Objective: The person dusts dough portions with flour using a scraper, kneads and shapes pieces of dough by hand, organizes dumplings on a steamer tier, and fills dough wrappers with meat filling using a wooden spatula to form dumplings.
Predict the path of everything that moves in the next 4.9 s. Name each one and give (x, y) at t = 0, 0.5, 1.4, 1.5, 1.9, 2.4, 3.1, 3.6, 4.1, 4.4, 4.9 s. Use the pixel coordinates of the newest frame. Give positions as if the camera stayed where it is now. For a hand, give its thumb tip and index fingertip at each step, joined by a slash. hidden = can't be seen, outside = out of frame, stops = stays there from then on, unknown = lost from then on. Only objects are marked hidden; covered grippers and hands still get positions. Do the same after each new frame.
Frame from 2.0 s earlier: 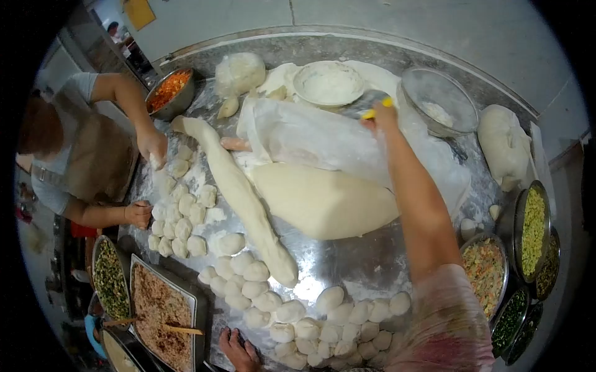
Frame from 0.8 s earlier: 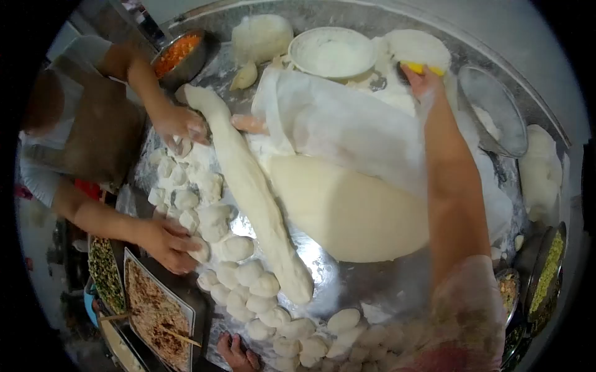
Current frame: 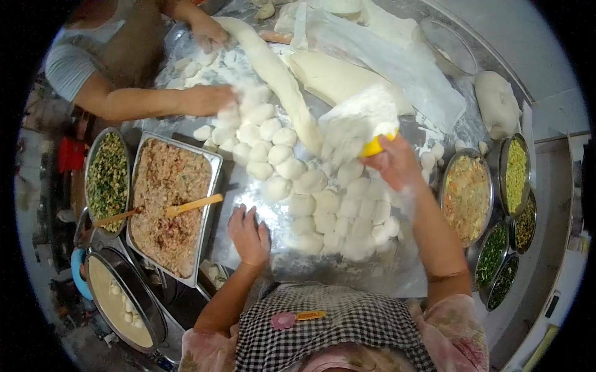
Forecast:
yellow-handled dough scraper: (371, 133) (346, 155) (425, 164) (414, 155) (349, 77) (292, 42) (426, 169) (350, 206) (335, 174) (436, 146) (389, 149)
left hand: (261, 225)/(252, 209) (262, 228)/(253, 212) (266, 227)/(260, 213) (265, 229)/(259, 213) (266, 229)/(259, 214) (264, 229)/(258, 212) (270, 229)/(263, 213) (268, 229)/(260, 214) (252, 228)/(241, 208) (327, 158)/(323, 145) (367, 136)/(368, 127)
right hand: (381, 135)/(377, 127) (354, 163)/(352, 149) (431, 168)/(428, 167) (419, 161)/(416, 159) (353, 82)/(353, 78) (297, 45)/(296, 41) (433, 180)/(428, 181) (372, 206)/(372, 205) (352, 199)/(354, 183) (447, 148)/(454, 142) (394, 149)/(401, 146)

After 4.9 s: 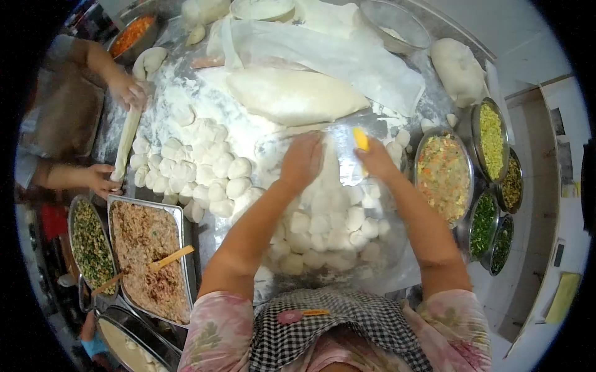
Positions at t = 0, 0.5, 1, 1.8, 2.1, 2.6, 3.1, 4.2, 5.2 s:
yellow-handled dough scraper: (349, 151) (360, 157) (246, 234) (420, 263) (370, 232) (401, 129) (330, 75) (235, 71) (263, 95)
long strip of dough: hidden hidden hidden hidden hidden hidden hidden (252, 121) (263, 131)
bunch of small dough portions: (328, 231) (328, 231) (328, 231) (332, 224) (335, 209) (341, 169) (328, 178) stops
left hand: (321, 146)/(321, 137) (342, 131)/(344, 122) (224, 249)/(227, 235) (292, 267)/(300, 233) (319, 259)/(327, 225) (328, 181)/(321, 154) (244, 104)/(231, 96) (242, 86)/(229, 85) (249, 164)/(250, 146)
right hand: (355, 150)/(362, 144) (356, 155)/(355, 149) (251, 248)/(256, 230) (418, 259)/(419, 256) (363, 231)/(362, 222) (409, 143)/(419, 127) (340, 80)/(347, 65) (242, 74)/(243, 65) (282, 94)/(273, 84)

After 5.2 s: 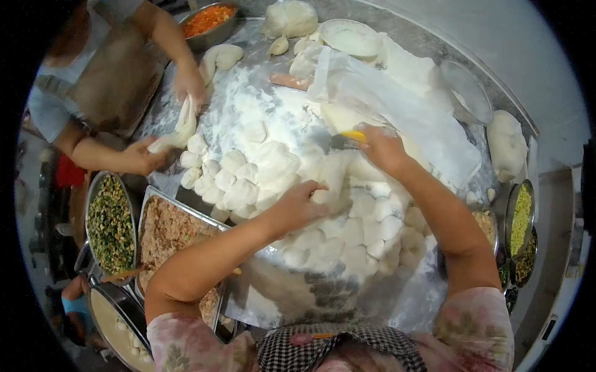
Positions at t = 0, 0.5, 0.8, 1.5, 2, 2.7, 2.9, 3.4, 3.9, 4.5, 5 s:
yellow-handled dough scraper: (346, 139) (387, 155) (383, 158) (410, 152) (419, 132) (425, 109) stops
long strip of dough: (335, 174) (343, 210) (339, 204) (345, 195) (347, 194) (415, 280) (381, 337) (338, 334) stops
bunch of small dough portions: (365, 228) (365, 228) (365, 228) (365, 228) (365, 228) (365, 228) (365, 228) (365, 228) (382, 196) stops
left hand: (326, 211)/(326, 191) (310, 275)/(311, 255) (300, 274)/(299, 255) (305, 280)/(300, 263) (311, 285)/(297, 265) (316, 292)/(312, 267) (287, 351)/(280, 330) (306, 322)/(312, 306) (350, 232)/(354, 217) (302, 176)/(278, 156) (278, 289)/(270, 271)
right hand: (366, 146)/(359, 132) (413, 167)/(406, 152) (407, 162)/(398, 152) (438, 164)/(432, 148) (441, 154)/(437, 138) (489, 300)/(494, 269) (485, 335)/(488, 320) (385, 320)/(385, 303) (353, 245)/(357, 227) (358, 294)/(358, 281) (302, 310)/(294, 298)

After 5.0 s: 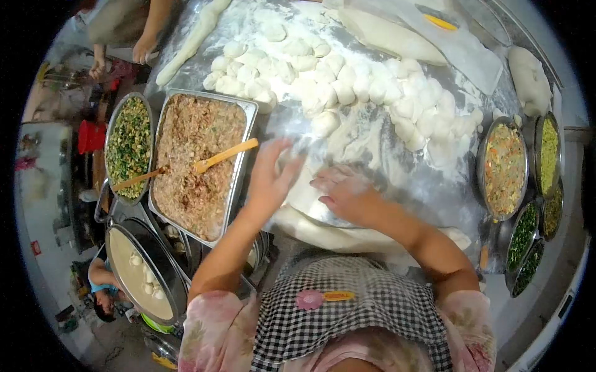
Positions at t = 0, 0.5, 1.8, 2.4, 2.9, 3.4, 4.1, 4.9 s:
long strip of dough: (361, 241) (377, 240) (385, 233) (403, 216) (391, 178) (375, 221) (382, 216) (352, 195)
left hand: (297, 162)/(288, 144) (325, 255)/(341, 238) (412, 254)/(418, 221) (386, 226)/(395, 200) (384, 173)/(375, 149) (355, 233)/(369, 206) (392, 247)/(409, 220) (443, 232)/(449, 225)
right hand: (324, 197)/(316, 182) (424, 247)/(426, 230) (444, 254)/(460, 236) (459, 243)/(466, 224) (434, 186)/(447, 166) (403, 250)/(408, 227) (410, 251)/(427, 226) (456, 236)/(459, 224)

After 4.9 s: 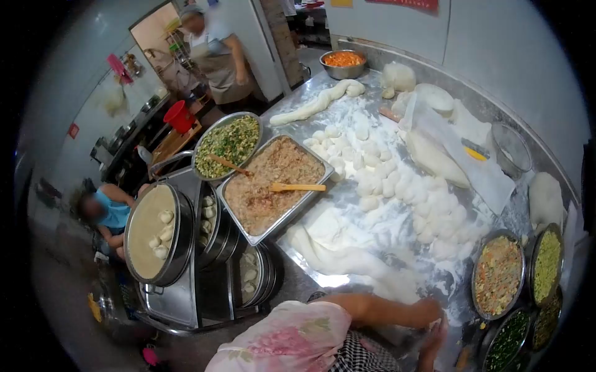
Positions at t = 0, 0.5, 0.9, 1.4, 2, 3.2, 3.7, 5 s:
long strip of dough: (365, 266) (356, 264) (351, 263) (352, 262) (349, 260) (351, 267) (346, 265) (384, 301)
left hand: (428, 320)/(436, 316) (431, 311)/(434, 305) (413, 316)/(424, 304) (418, 302)/(431, 285) (416, 312)/(427, 287) (391, 296)/(398, 288) (385, 291)/(397, 271) (368, 309)/(390, 291)
right hand: (439, 325)/(445, 317) (439, 293)/(439, 292) (432, 281)/(434, 280) (437, 287)/(433, 287) (432, 271)/(428, 271) (390, 273)/(395, 271) (404, 268)/(401, 269) (403, 331)/(419, 317)

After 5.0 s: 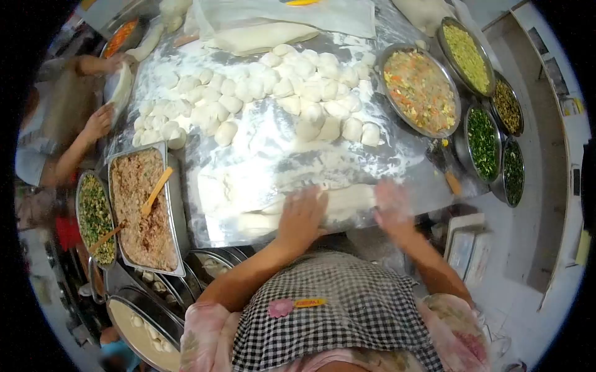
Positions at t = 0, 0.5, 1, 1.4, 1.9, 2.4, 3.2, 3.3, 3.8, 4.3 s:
long strip of dough: (328, 204) (314, 188) (305, 184) (306, 207) (291, 203) (326, 180) (312, 182) (312, 177) (302, 184) (286, 201)
left hand: (322, 225)/(323, 194) (273, 220)/(270, 191) (228, 218)/(239, 201) (350, 220)/(353, 184) (372, 220)/(375, 193) (328, 195)/(315, 169) (348, 189)/(356, 164) (378, 172)/(386, 149) (377, 169)/(376, 147) (370, 211)/(374, 194)
right hand: (375, 210)/(377, 188) (365, 178)/(366, 150) (369, 142)/(381, 115) (373, 209)/(378, 176) (373, 211)/(371, 185) (374, 172)/(370, 144) (361, 205)/(356, 187) (381, 187)/(380, 177) (384, 146)/(377, 147) (361, 160)/(363, 155)

